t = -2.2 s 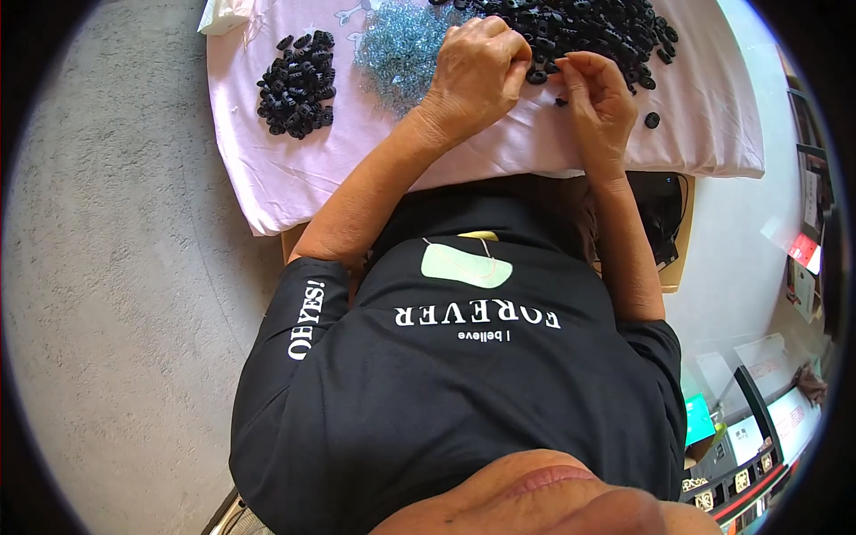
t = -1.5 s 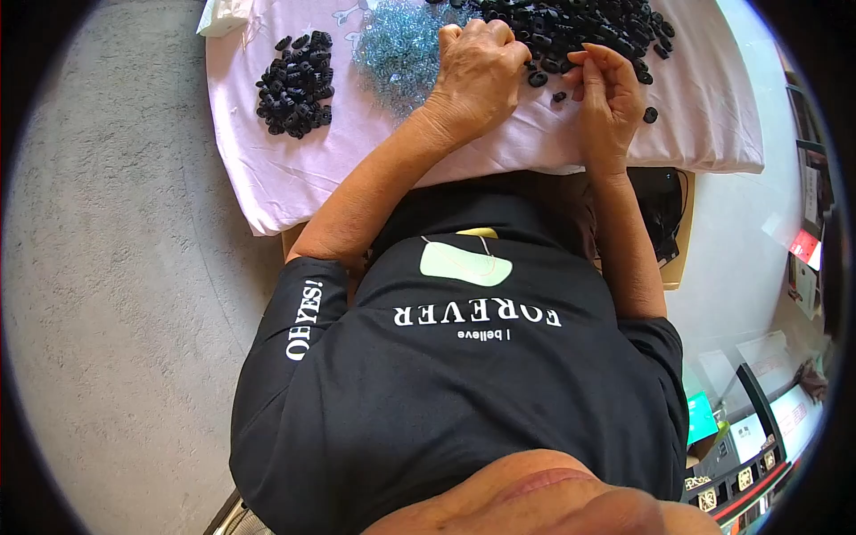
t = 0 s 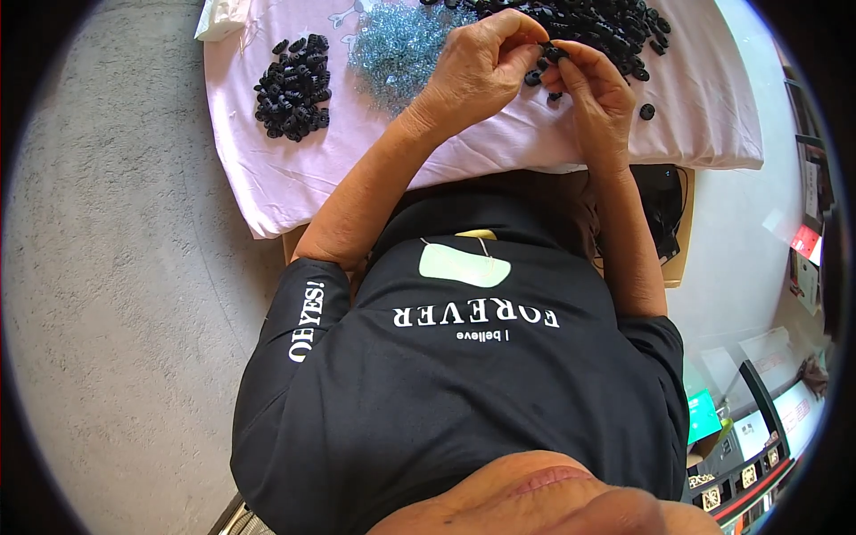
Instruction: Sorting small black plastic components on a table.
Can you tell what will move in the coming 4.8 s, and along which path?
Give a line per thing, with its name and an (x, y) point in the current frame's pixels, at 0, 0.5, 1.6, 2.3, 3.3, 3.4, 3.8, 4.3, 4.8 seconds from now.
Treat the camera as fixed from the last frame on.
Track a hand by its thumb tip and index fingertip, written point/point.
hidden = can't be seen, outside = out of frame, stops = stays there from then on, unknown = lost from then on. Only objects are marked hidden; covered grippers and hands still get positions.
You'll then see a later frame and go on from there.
black oval cord-lock shell: (554, 53) (564, 52) (556, 52) (536, 64) (544, 65) (539, 65) (539, 67) stops
small black plastic plunger: (546, 47) hidden (511, 102) (511, 102) (521, 75) (525, 71) (527, 68) (529, 69) hidden
left hand: (540, 50)/(542, 42) (512, 96)/(514, 91) (478, 69)/(483, 64) (523, 70)/(519, 61) (509, 79)/(508, 73) (514, 73)/(514, 67) (516, 69)/(524, 60) (518, 73)/(523, 73) (519, 74)/(520, 69)
right hand: (561, 61)/(554, 43) (569, 60)/(564, 41) (560, 61)/(554, 42) (542, 72)/(530, 52) (550, 71)/(540, 54) (549, 73)/(536, 55) (547, 75)/(534, 57) stops

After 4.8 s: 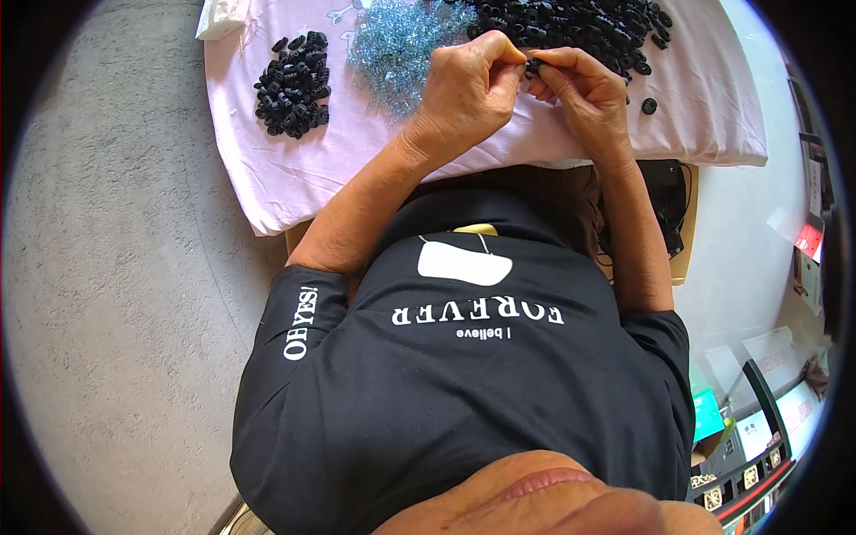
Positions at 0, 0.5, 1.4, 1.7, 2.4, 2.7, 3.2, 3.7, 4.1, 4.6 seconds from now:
black oval cord-lock shell: (534, 66) (537, 63) (544, 81) (535, 80) hidden hidden hidden hidden hidden hidden
black oval cord-lock shell: (531, 73) (531, 73) (531, 73) (531, 73) (531, 73) (531, 73) (533, 74) (532, 61) (555, 55) (549, 55)
left hand: (517, 69)/(519, 63) (527, 69)/(526, 63) (549, 104)/(556, 69) (540, 91)/(546, 65) (357, 49)/(356, 38) (486, 71)/(492, 65) (529, 82)/(529, 68) (525, 69)/(523, 61) (487, 72)/(489, 67) (483, 91)/(482, 85)
right hand: (540, 70)/(528, 55) (543, 67)/(533, 51) (552, 72)/(544, 31) (545, 77)/(535, 33) (573, 53)/(562, 33) (581, 51)/(566, 27) (596, 52)/(591, 34) (536, 70)/(537, 50) (562, 61)/(555, 44) (549, 66)/(547, 43)

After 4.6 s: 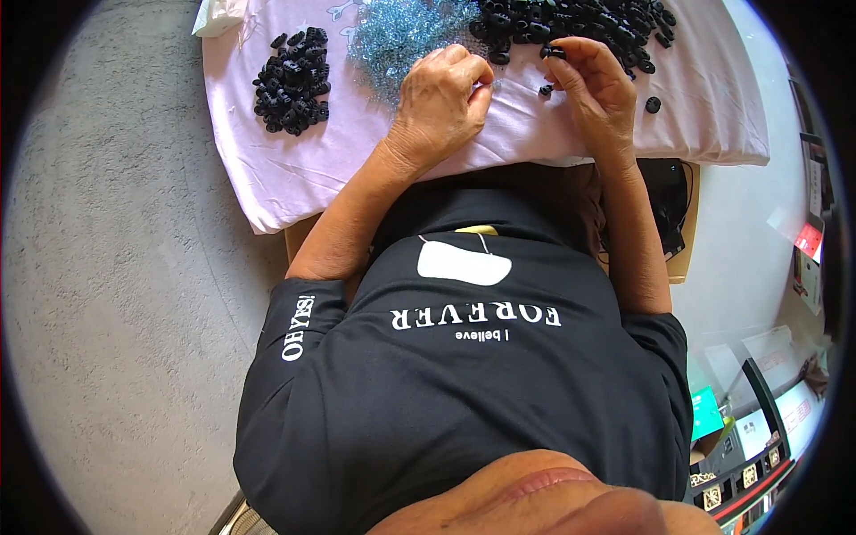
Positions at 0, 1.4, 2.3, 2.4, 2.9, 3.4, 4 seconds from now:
black oval cord-lock shell: (554, 52) (546, 56) (538, 61) (540, 61) (547, 62) (590, 41) (606, 40)
left hand: (486, 87)/(485, 81) (487, 57)/(486, 52) (525, 56)/(526, 52) (527, 58)/(527, 54) (539, 66)/(537, 62) (525, 32)/(530, 28) (549, 25)/(549, 25)
right hand: (553, 63)/(552, 40) (544, 66)/(538, 49) (541, 70)/(535, 53) (541, 70)/(536, 53) (549, 70)/(539, 54) (596, 54)/(589, 35) (611, 55)/(614, 36)

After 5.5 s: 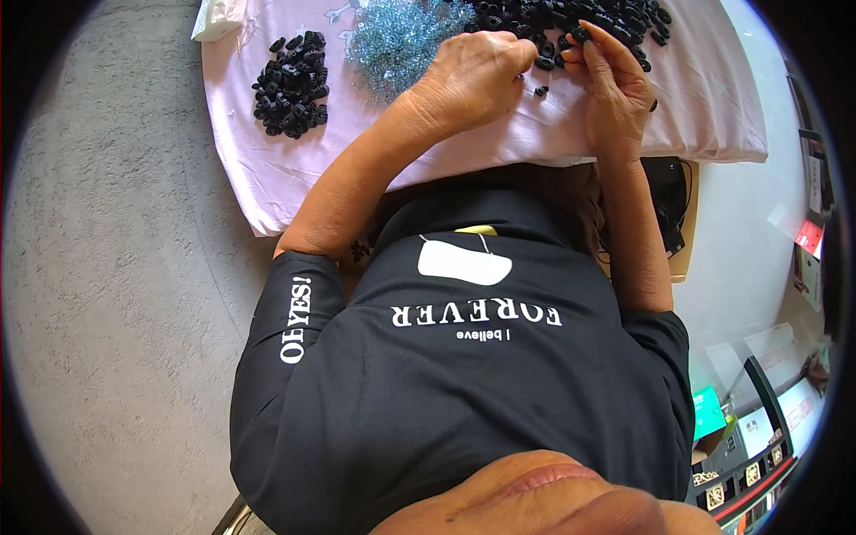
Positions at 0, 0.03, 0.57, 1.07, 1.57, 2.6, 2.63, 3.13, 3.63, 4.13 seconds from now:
black oval cord-lock shell: (580, 35) (580, 34) (556, 39) (549, 46) (544, 52) (549, 62) (549, 62) (550, 70) (444, 13) hidden
small black plastic plunger: (520, 76) (521, 78) (518, 84) (539, 43) (536, 49) hidden hidden hidden hidden hidden
left hand: (518, 71)/(516, 61) (517, 76)/(516, 64) (509, 84)/(516, 74) (524, 46)/(533, 42) (527, 52)/(531, 47) (545, 81)/(544, 54) (544, 84)/(546, 54) (554, 93)/(552, 56) (454, 26)/(440, 8) (364, 36)/(358, 25)
right hand: (591, 46)/(585, 26) (591, 45)/(585, 25) (571, 48)/(560, 27) (566, 54)/(549, 33) (559, 58)/(543, 39) (567, 56)/(552, 31) (565, 57)/(552, 32) (562, 60)/(549, 37) (558, 58)/(541, 33) (597, 51)/(580, 25)

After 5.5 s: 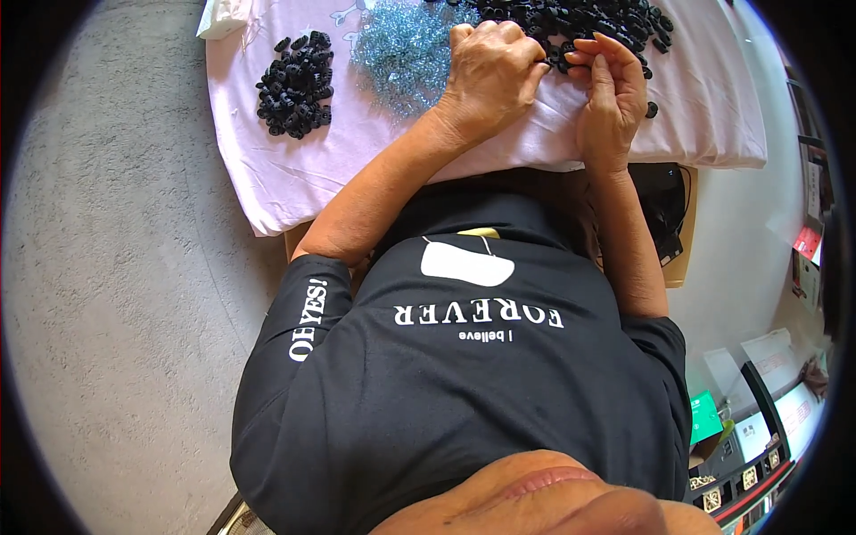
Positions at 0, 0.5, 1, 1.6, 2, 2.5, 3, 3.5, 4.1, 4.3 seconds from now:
black oval cord-lock shell: (550, 63) (562, 55) (553, 53) (534, 60) (534, 66) (564, 48) (554, 52) (542, 60) (543, 65) (553, 62)
small black plastic plunger: (540, 94) (540, 94) (540, 94) (540, 94) (536, 89) (532, 83) (529, 63) (537, 56) hidden hidden
left hand: (544, 69)/(538, 60) (512, 49)/(512, 41) (494, 79)/(496, 73) (522, 51)/(522, 50) (532, 52)/(527, 55) (524, 81)/(522, 74) (525, 66)/(520, 55) (532, 56)/(531, 50) (531, 57)/(530, 56) (539, 62)/(536, 58)
right hand: (600, 55)/(593, 37) (562, 58)/(553, 41) (552, 61)/(546, 40) (538, 70)/(527, 49) (536, 71)/(525, 53) (573, 56)/(564, 38) (562, 57)/(552, 43) (548, 62)/(537, 50) (546, 66)/(537, 55) (558, 60)/(544, 47)

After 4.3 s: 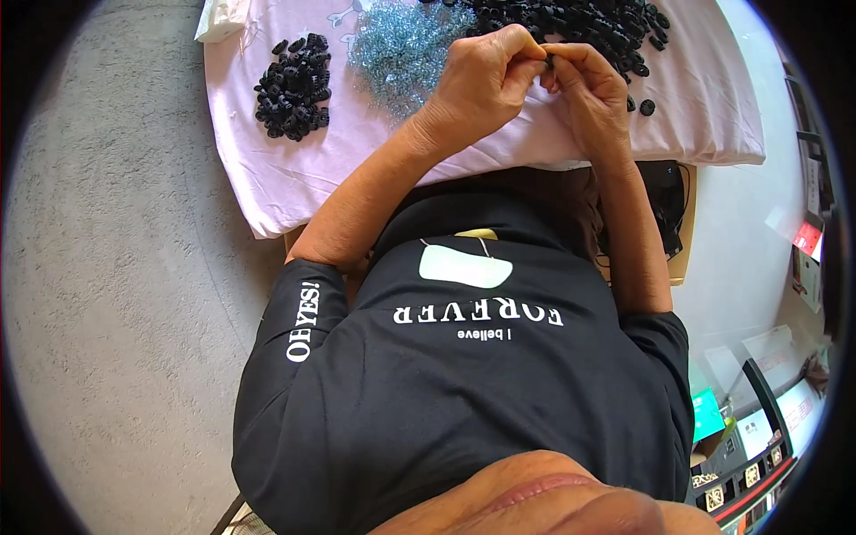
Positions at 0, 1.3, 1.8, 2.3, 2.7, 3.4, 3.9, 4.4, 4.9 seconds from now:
black oval cord-lock shell: (550, 62) (545, 72) (283, 72) hidden hidden hidden hidden hidden hidden
small black plastic piece: hidden hidden (516, 55) (517, 55) (523, 57) (526, 54) (527, 66) (519, 66) (512, 73)
left hand: (536, 62)/(533, 58) (553, 87)/(547, 58) (306, 60)/(288, 56) (460, 53)/(463, 46) (494, 79)/(495, 75) (500, 61)/(504, 49) (509, 67)/(517, 57) (511, 64)/(510, 55) (504, 69)/(505, 63)
right hand: (555, 60)/(541, 47) (551, 62)/(543, 35) (551, 53)/(545, 46) (522, 65)/(521, 51) (530, 64)/(529, 54) (536, 61)/(533, 52) (533, 61)/(526, 51) (516, 75)/(526, 61) (506, 86)/(519, 70)

